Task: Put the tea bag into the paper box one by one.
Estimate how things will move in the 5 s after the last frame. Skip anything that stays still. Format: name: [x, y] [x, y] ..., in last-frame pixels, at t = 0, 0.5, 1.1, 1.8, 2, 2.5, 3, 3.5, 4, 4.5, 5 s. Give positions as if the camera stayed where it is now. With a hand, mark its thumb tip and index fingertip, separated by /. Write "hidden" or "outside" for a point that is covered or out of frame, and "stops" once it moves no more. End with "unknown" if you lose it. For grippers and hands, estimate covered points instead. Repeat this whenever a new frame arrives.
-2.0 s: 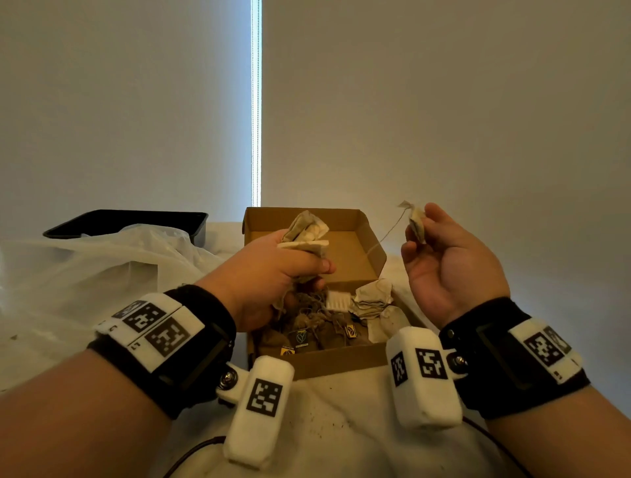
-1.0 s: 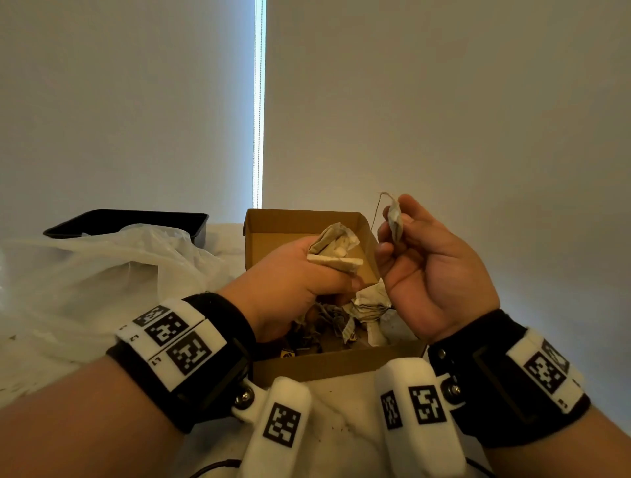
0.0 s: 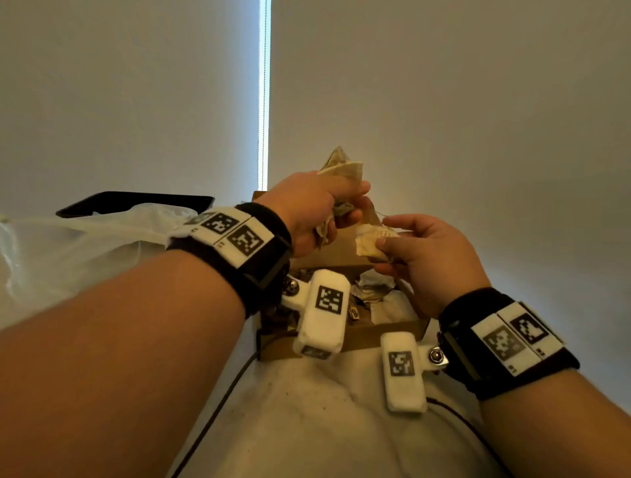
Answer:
bunch of tea bags: [339, 180] [323, 209] [327, 224] [330, 234] [328, 215] [318, 213] [315, 215] [324, 224] [340, 231] [345, 256] [340, 244]
white tea bag with tag: [374, 241] [370, 273] [365, 285] [374, 283] stops
white tea bag: hidden hidden hidden [344, 235] [361, 237] [385, 264] [388, 305] stops
white tea bag: hidden hidden hidden hidden hidden hidden hidden hidden hidden [358, 230] [393, 239]
left hand: [365, 184]/[359, 187] [343, 214]/[340, 214] [342, 205]/[340, 229] [344, 206]/[354, 234] [353, 226]/[355, 228] [344, 214]/[336, 220] [341, 216]/[333, 223] [323, 189]/[347, 226] [345, 220]/[357, 235] [363, 246]/[374, 253] [346, 234]/[362, 222]
right hand: [379, 240]/[382, 224] [377, 258]/[381, 250] [375, 267]/[379, 275] [361, 230]/[359, 232] [375, 230]/[372, 232] [401, 252]/[389, 251] [386, 291]/[398, 291] [378, 247]/[378, 253] [378, 214]/[379, 207] [370, 219]/[363, 222] [403, 223]/[404, 211]

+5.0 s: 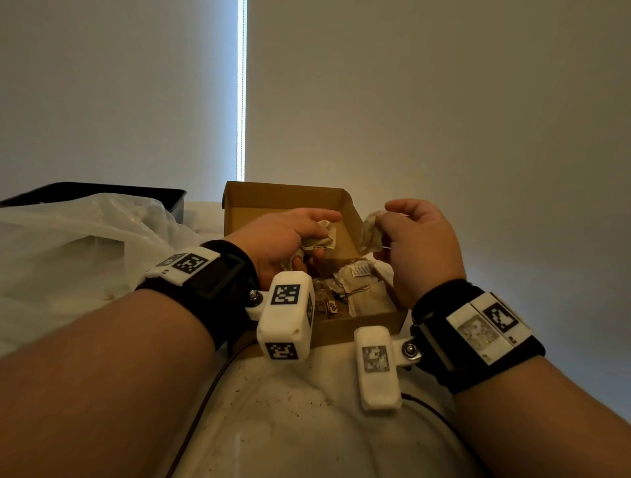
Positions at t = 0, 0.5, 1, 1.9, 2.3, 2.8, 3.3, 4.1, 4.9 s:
bunch of tea bags: [317, 239] [316, 245] [309, 243] [308, 237] [312, 244] [308, 257] [312, 253] [311, 264] [317, 247]
white tea bag: [372, 232] [349, 242] [344, 220] [367, 300] [366, 302] [366, 302] [366, 302] [366, 302] hidden
white tea bag: hidden hidden hidden hidden hidden [327, 240] [342, 237] [349, 244] [366, 295]
left hand: [323, 228]/[341, 215] [343, 216]/[346, 240] [332, 210]/[338, 218] [327, 212]/[326, 225] [318, 213]/[337, 230] [325, 214]/[345, 232] [330, 205]/[346, 240] [338, 228]/[342, 237] [329, 224]/[335, 236]
right hand: [383, 216]/[384, 204] [362, 224]/[358, 212] [348, 219]/[365, 212] [368, 290]/[375, 271] [357, 232]/[356, 223] [343, 227]/[344, 223] [356, 231]/[352, 231] [358, 236]/[350, 225] [368, 283]/[365, 282]

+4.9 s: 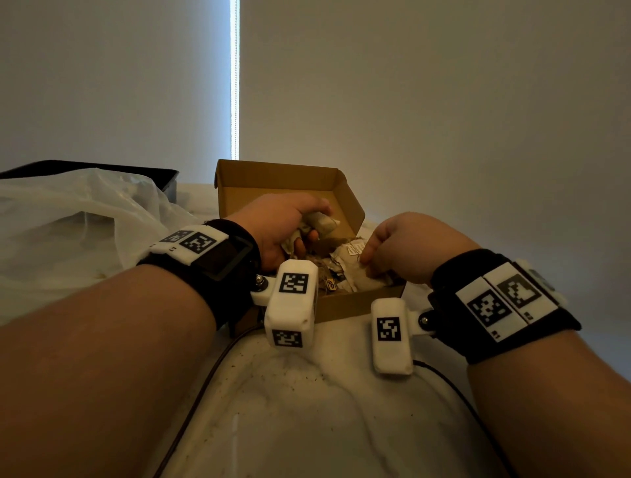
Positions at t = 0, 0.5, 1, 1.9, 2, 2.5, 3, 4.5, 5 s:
bunch of tea bags: [314, 226] [319, 216] [316, 215] [314, 215] [314, 213] [333, 226] [319, 209] [318, 215] [319, 217]
white tea bag: [362, 274] [354, 279] [353, 239] [364, 241] [360, 233] [366, 195] [381, 209] [369, 274] [356, 282]
left hand: [326, 202]/[332, 215] [320, 220]/[325, 210] [320, 208]/[321, 211] [317, 206]/[314, 211] [318, 205]/[315, 210] [340, 213]/[341, 222] [321, 196]/[322, 202] [322, 200]/[324, 211] [323, 202]/[324, 214]
right hand: [364, 262]/[361, 261] [357, 273]/[364, 263] [363, 228]/[357, 232] [370, 221]/[362, 231] [369, 213]/[361, 222] [377, 183]/[364, 180] [388, 200]/[388, 195] [371, 258]/[368, 248] [368, 278]/[362, 271]

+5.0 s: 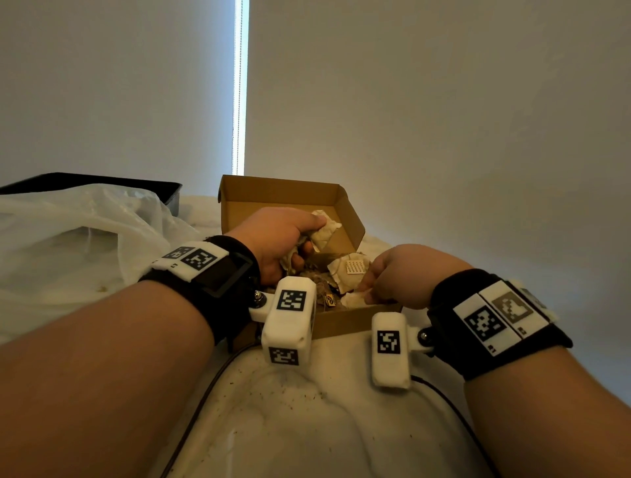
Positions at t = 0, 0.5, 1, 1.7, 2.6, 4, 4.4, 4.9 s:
bunch of tea bags: [319, 233] [319, 232] [305, 253] [298, 251] [294, 248] [302, 249] hidden hidden
white tea bag: hidden hidden [333, 230] [346, 227] [359, 258] [361, 291] stops
white tea bag: hidden hidden hidden hidden hidden [311, 239] [315, 242] [351, 225]
left hand: [324, 219]/[324, 230] [324, 218]/[324, 230] [335, 216]/[341, 231] [336, 212]/[337, 227] [314, 194]/[327, 216] [304, 164]/[345, 222] [310, 166]/[356, 228] [336, 218]/[341, 227]
right hand: [367, 294]/[362, 286] [362, 283]/[368, 281] [334, 220]/[337, 228] [361, 232]/[361, 221] [372, 242]/[361, 244] [323, 247]/[325, 229] [314, 245]/[311, 244] [363, 217]/[359, 220]

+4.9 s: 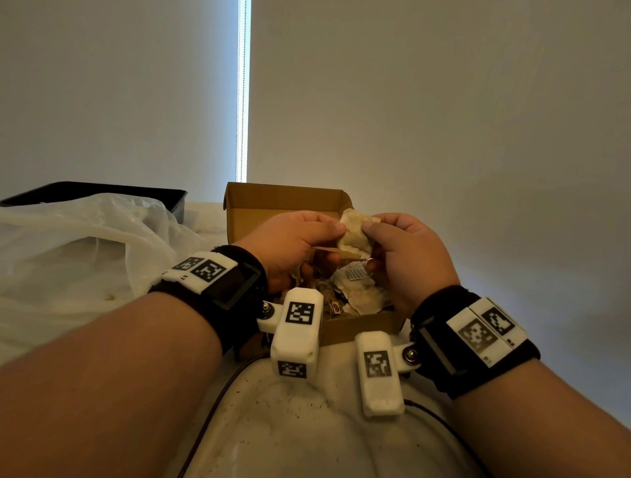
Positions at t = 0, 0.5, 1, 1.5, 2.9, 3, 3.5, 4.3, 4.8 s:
white tea bag: [355, 232] [350, 235] [348, 246] [351, 241] [348, 290] [363, 299] stops
white tea bag: hidden hidden hidden hidden [296, 259] [300, 257] [325, 260] [350, 229] [358, 230]
left hand: [339, 225]/[345, 233] [344, 224]/[349, 230] [342, 227]/[346, 227] [338, 228]/[344, 230] [292, 173]/[333, 217] [294, 170]/[335, 213] [318, 178]/[355, 212] [334, 224]/[342, 224] [333, 224]/[338, 219]
right hand: [367, 224]/[363, 227] [365, 225]/[370, 214] [359, 239]/[361, 218] [359, 237]/[359, 219] [328, 277]/[345, 291] [328, 270]/[343, 280] [318, 254]/[324, 254] [357, 222]/[359, 218] [368, 225]/[384, 221]

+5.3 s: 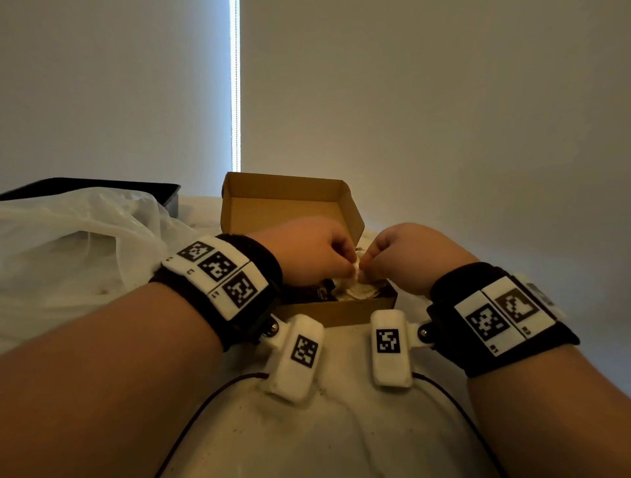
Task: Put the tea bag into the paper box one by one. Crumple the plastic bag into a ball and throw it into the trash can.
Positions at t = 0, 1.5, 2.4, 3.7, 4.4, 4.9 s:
translucent plastic bag: [77, 253] [77, 253] [77, 253] outside [114, 258] outside
left hand: [358, 261]/[359, 259] [293, 205]/[303, 210] [208, 199]/[229, 196] [87, 203]/[110, 174] [184, 309]/[195, 189] [43, 126]/[58, 143]
right hand: [358, 267]/[362, 265] [368, 255]/[354, 253] [313, 239]/[306, 241] [141, 256]/[139, 226] [170, 224]/[150, 221] [135, 154]/[118, 172]

